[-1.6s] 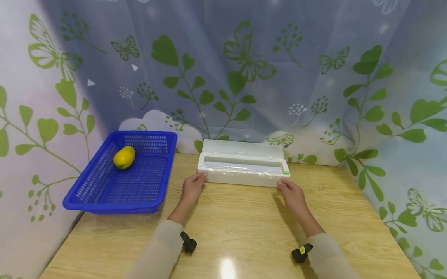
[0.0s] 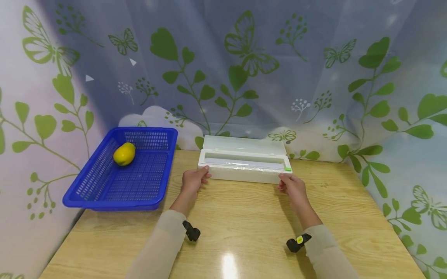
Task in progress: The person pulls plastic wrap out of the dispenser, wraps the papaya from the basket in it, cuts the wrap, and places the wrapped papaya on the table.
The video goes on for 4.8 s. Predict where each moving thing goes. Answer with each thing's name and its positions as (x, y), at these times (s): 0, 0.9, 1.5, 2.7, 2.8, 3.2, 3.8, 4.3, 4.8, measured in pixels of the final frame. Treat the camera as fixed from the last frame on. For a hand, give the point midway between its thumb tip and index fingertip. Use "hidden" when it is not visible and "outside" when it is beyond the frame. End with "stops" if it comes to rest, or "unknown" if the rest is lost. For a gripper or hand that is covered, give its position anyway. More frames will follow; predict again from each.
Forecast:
clear plastic wrap sheet: (244, 169) (244, 168) (245, 164) (244, 158) (244, 158) (245, 154) (245, 151) (245, 149) (247, 145)
left hand: (210, 168) (209, 165) (209, 158) (207, 147) (208, 146) (208, 142) (208, 135) (208, 131) (208, 124)
right hand: (277, 173) (277, 173) (279, 166) (280, 152) (280, 151) (281, 147) (283, 142) (286, 137) (288, 132)

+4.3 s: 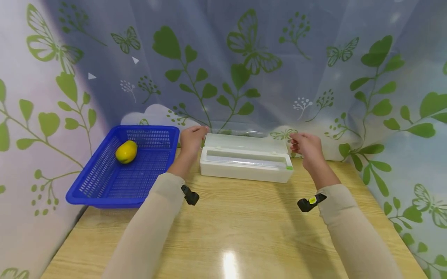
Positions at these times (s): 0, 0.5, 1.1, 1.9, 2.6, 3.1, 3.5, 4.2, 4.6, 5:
clear plastic wrap sheet: (247, 147) (249, 144) (249, 139) (250, 133) (251, 129) (253, 138) (251, 156) (247, 193) (246, 200) (245, 202)
left hand: (210, 129) (210, 123) (210, 115) (209, 104) (209, 97) (206, 117) (201, 148) (194, 210) (195, 227) (196, 233)
right hand: (287, 135) (290, 131) (292, 123) (295, 111) (299, 104) (306, 122) (313, 154) (301, 223) (296, 235) (292, 242)

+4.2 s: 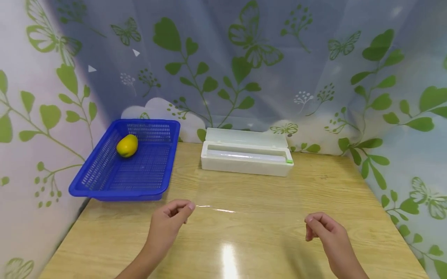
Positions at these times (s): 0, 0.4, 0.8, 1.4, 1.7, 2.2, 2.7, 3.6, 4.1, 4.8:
clear plastic wrap sheet: (248, 186) (247, 193) (246, 195) (245, 197) (245, 198) (244, 199) stops
left hand: (196, 203) (197, 220) (197, 225) (200, 227) (200, 225) (202, 225) (199, 233) (164, 156) (143, 127) (129, 118)
right hand: (301, 215) (296, 227) (291, 234) (288, 232) (286, 230) (285, 230) stops

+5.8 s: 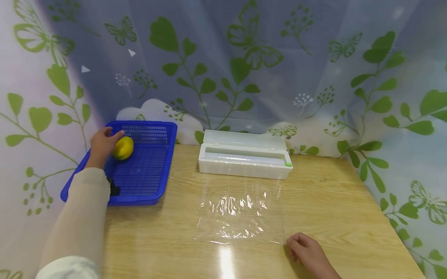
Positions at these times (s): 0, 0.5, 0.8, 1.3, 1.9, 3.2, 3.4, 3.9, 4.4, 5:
yellow papaya: (124, 148) (124, 148) (124, 148) (127, 148) (130, 146) (137, 136) (142, 131) (162, 130) (197, 144) (235, 185)
left hand: (122, 130) (127, 133) (129, 134) (136, 140) (139, 143) (145, 132) (150, 127) (170, 125) (203, 143) (239, 182)

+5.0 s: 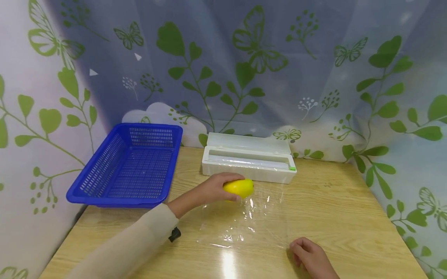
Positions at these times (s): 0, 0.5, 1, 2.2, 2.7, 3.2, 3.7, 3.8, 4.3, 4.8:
yellow papaya: (238, 188) (246, 202) (247, 204) (249, 206) stops
left hand: (242, 185) (251, 198) (252, 200) (250, 196) (217, 213) (203, 236) (201, 236) (202, 235) (203, 229) (202, 224)

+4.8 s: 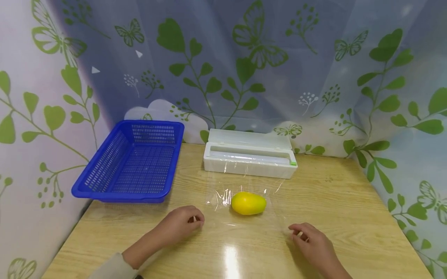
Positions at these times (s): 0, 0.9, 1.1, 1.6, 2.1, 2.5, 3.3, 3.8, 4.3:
yellow papaya: (248, 203) (248, 192) (247, 189) (248, 188) (248, 188) (248, 188) (248, 188) (248, 185) (247, 183)
clear plastic wrap sheet: (247, 201) (248, 198) (247, 197) (247, 200) (247, 200) (247, 196) (247, 182) stops
left hand: (204, 219) (202, 214) (203, 213) (206, 210) (205, 210) (205, 207) (210, 174) (214, 166) (214, 171)
right hand: (286, 227) (291, 218) (290, 219) (279, 231) (281, 233) (287, 220) (283, 178) (281, 170) (278, 175)

